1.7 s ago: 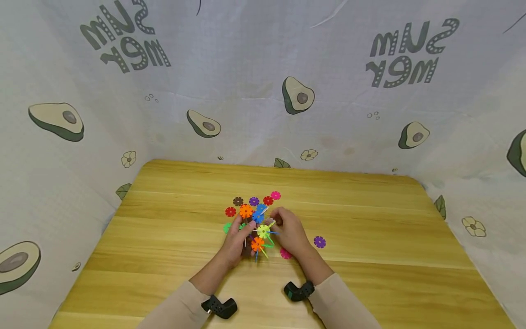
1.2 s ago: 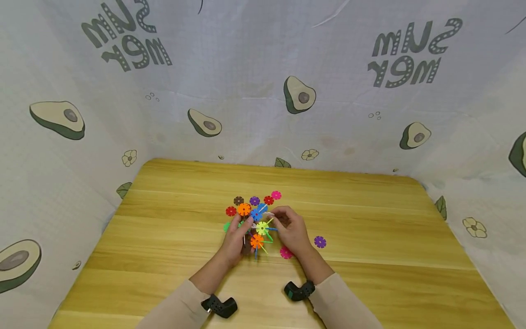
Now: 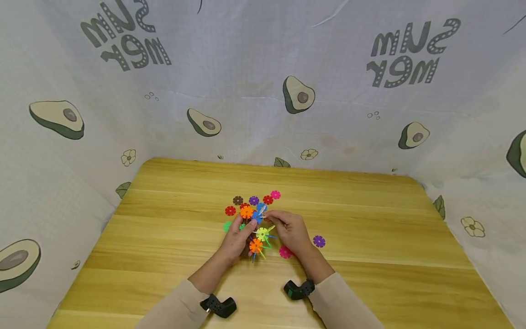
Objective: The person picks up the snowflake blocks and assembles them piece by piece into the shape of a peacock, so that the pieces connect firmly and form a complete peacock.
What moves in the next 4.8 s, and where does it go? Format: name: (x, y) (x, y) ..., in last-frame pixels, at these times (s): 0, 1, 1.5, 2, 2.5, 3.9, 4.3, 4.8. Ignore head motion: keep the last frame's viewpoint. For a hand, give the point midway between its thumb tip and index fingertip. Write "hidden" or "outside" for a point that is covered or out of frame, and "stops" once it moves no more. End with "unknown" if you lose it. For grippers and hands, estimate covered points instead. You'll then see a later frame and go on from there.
multicolored snowflake block assembly: (257, 231) (257, 230) (259, 231) (260, 237) (261, 237) (260, 224) (254, 216) (251, 211)
white snowflake block: (265, 217) (266, 212) (269, 214) (273, 220) (273, 224) hidden hidden hidden
blue snowflake block: (261, 207) (268, 214) (269, 212) (268, 214) (268, 218) hidden hidden hidden
pink snowflake block: (284, 252) (284, 252) (284, 252) (284, 252) (284, 252) (284, 252) (284, 251) (286, 233)
left hand: (265, 222) (264, 222) (266, 224) (268, 228) (269, 228) (269, 222) (263, 216) (255, 211)
right hand: (276, 218) (279, 217) (279, 212) (280, 212) (279, 216) (297, 228) (291, 255) (290, 237)

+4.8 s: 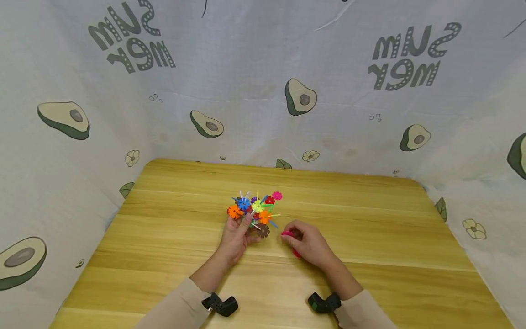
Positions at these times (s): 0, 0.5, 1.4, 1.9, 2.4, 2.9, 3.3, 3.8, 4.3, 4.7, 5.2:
pink snowflake block: (288, 234) (277, 223) (278, 223) (276, 225) (274, 226) (274, 219) (275, 222) (275, 227) (278, 230) stops
magenta snowflake block: (297, 253) hidden hidden hidden hidden (299, 248) (291, 244) (288, 228) (282, 224) stops
left hand: (257, 212) (256, 208) (261, 212) (264, 216) (263, 215) (262, 213) (263, 214) (264, 216) (266, 218) stops
right hand: (292, 238) (284, 226) (285, 226) (286, 228) (283, 230) (303, 246) (299, 247) (297, 232) (295, 226) (293, 227) (291, 230)

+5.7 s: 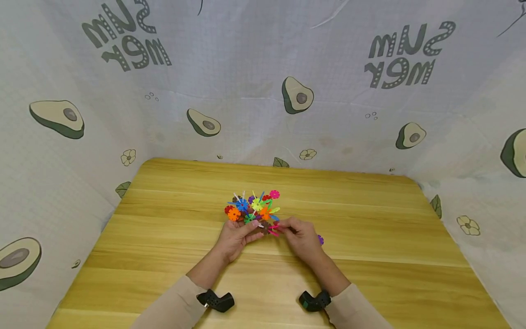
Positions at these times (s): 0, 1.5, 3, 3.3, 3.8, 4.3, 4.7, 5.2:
multicolored snowflake block assembly: (254, 212) (257, 220) (273, 256) (273, 256) (272, 255) (272, 252) (272, 246) (271, 245)
pink snowflake block: (274, 233) (253, 249) hidden hidden hidden hidden hidden hidden
purple snowflake block: (321, 239) (317, 238) (284, 221) (284, 220) (283, 220) (278, 216) (272, 212) (271, 211)
left hand: (266, 219) (262, 214) (285, 243) (284, 241) (284, 242) (283, 240) (279, 234) (279, 232)
right hand: (287, 229) (323, 243) (296, 218) (296, 218) (293, 219) (292, 213) (283, 204) (277, 209)

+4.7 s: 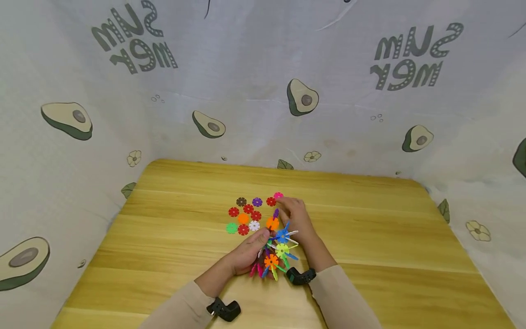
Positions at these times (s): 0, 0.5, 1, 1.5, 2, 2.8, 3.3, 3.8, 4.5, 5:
multicolored snowflake block assembly: (275, 249) (274, 249) (275, 247) (273, 244) (273, 245) (274, 246) (272, 246) (273, 247) (267, 233) (266, 229)
purple snowflake block: (276, 214) (274, 213) (276, 213) (271, 210) (273, 212) (274, 214) (274, 213) (272, 214) (260, 206) (251, 201)
red snowflake block: (271, 202) (267, 202) (272, 211) (279, 213) (285, 211) (282, 216) (281, 217) (278, 220) (265, 206) (274, 200)
left hand: (283, 236) (282, 234) (283, 234) (281, 230) (282, 233) (284, 233) (283, 232) (284, 231) (272, 222) (271, 223)
right hand: (287, 206) (281, 211) (282, 210) (285, 214) (289, 214) (294, 216) (294, 215) (292, 218) (297, 207) (286, 212)

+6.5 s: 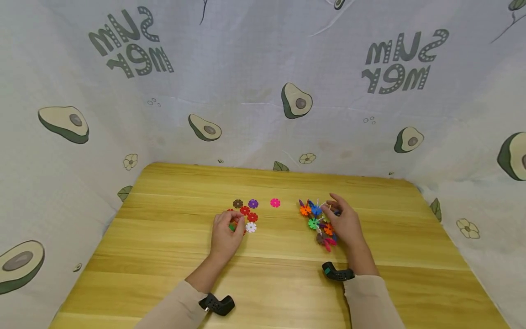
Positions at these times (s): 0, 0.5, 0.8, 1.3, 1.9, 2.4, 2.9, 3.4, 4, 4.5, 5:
green snowflake block: (232, 227) (233, 231) (233, 234) (234, 239) (235, 220) (246, 224) (245, 224) (247, 226) (246, 223) stops
red snowflake block: (240, 232) (240, 232) (240, 232) (240, 232) (249, 237) (255, 221) (253, 223) (252, 223) (252, 218) hidden hidden
left hand: (252, 220) (246, 216) (248, 218) (244, 235) (248, 226) (254, 223) (253, 223) (253, 225) (253, 222) (250, 224) (249, 222)
right hand: (337, 200) (331, 196) (300, 209) (252, 238) (256, 240) (264, 224) (262, 226) (261, 227) (263, 224) (263, 229) (265, 225)

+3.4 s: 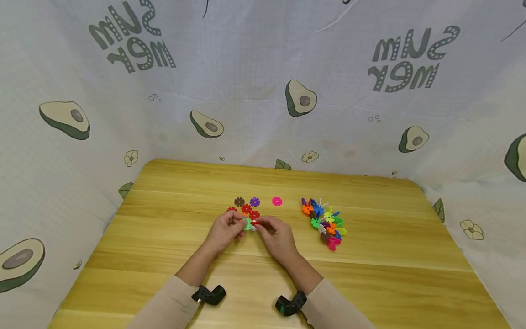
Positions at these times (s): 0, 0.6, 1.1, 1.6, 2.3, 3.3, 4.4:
white snowflake block: (254, 228) (254, 228) (256, 224) (257, 221) (257, 221) (257, 222) (252, 211)
pink snowflake block: (277, 201) (277, 201) (277, 201) (277, 201) (277, 201) (277, 201) (271, 211)
right hand: (263, 226) (265, 223) (265, 228) (267, 224) (265, 223) (266, 223) (278, 212)

